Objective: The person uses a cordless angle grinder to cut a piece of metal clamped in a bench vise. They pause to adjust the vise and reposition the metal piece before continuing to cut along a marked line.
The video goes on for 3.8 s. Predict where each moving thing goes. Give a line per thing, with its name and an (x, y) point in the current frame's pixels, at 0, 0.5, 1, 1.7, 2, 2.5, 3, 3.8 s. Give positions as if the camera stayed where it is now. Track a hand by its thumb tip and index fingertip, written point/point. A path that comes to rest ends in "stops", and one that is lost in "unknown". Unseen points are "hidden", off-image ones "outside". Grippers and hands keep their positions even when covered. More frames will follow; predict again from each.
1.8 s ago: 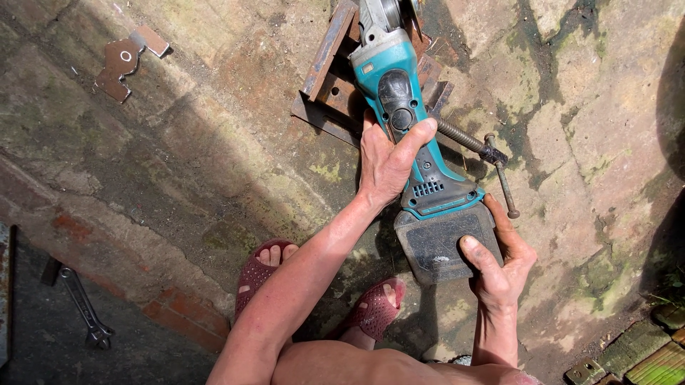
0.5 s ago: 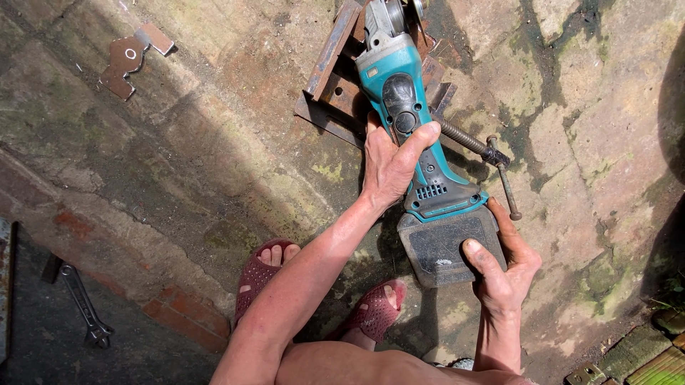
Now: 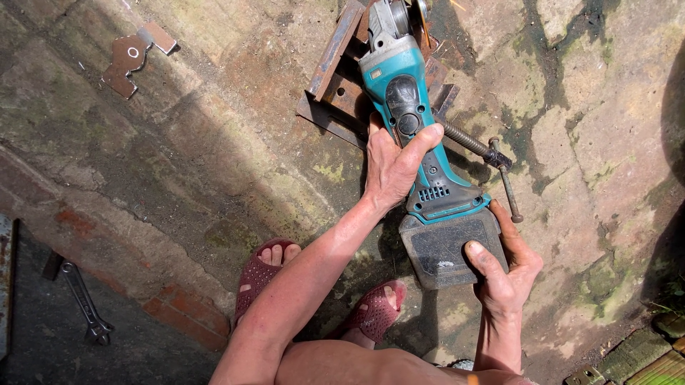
left hand: (440, 129)/(408, 105) (442, 130)/(411, 109) (439, 133)/(406, 106) (441, 135)/(407, 115) (441, 137)/(405, 113) (443, 138)/(407, 116) (447, 137)/(416, 125) (447, 135)/(419, 123)
right hand: (469, 248)/(494, 210) (469, 247)/(494, 208) (476, 250)/(496, 208) (479, 252)/(498, 211) (479, 252)/(497, 211) (480, 253)/(496, 212) stops

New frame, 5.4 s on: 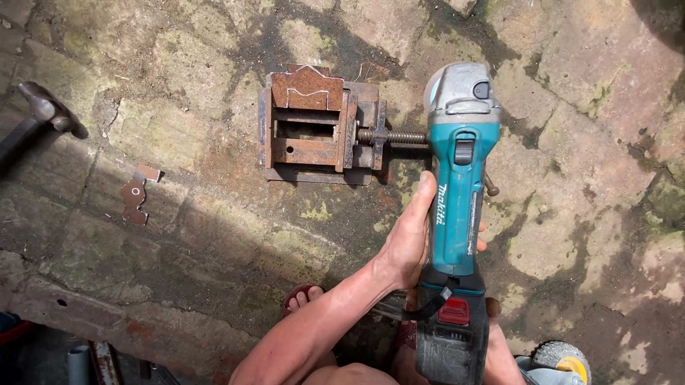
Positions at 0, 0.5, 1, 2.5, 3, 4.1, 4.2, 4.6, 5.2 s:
teal cordless angle grinder: (456, 212) (457, 216) (453, 221) (335, 190) (328, 182) (334, 178) stops
left hand: (435, 176)/(481, 207) (435, 183)/(478, 212) (427, 182)/(463, 210) (320, 166)/(324, 146) (304, 163)/(321, 142) (304, 162)/(326, 141) (305, 162)/(328, 142) (302, 166)/(337, 139) (308, 164)/(325, 142)
right hand: (391, 291)/(386, 260) (423, 361)/(412, 328) unknown

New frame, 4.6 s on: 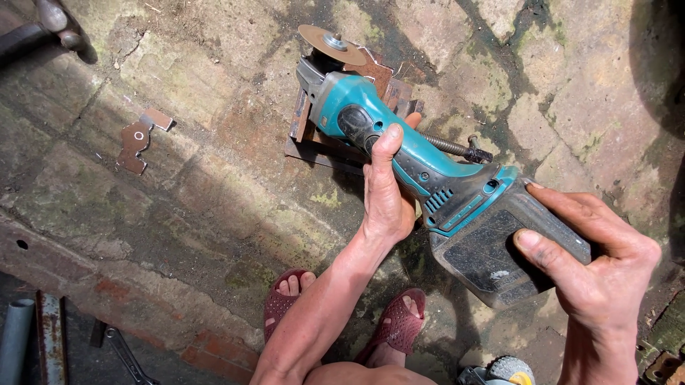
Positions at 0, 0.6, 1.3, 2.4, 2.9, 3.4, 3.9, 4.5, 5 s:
teal cordless angle grinder: (413, 161) (410, 159) (405, 157) (404, 158) (406, 160) (413, 171) (391, 180) (470, 228) (571, 379)
left hand: (391, 133)/(412, 117) (387, 134)/(390, 119) (381, 132)/(392, 120) (376, 132)/(388, 120) (379, 133)/(389, 123) (385, 147)/(422, 124) (379, 151)/(390, 145) (502, 188)/(496, 194) (607, 361)/(628, 359)
right hand: (517, 233)/(536, 192) (507, 221)/(524, 183) (505, 219)/(521, 178) (504, 219)/(518, 177) (504, 220)/(522, 180) (519, 248)/(536, 203) (515, 260)/(497, 208) (530, 339)/(503, 291) outside

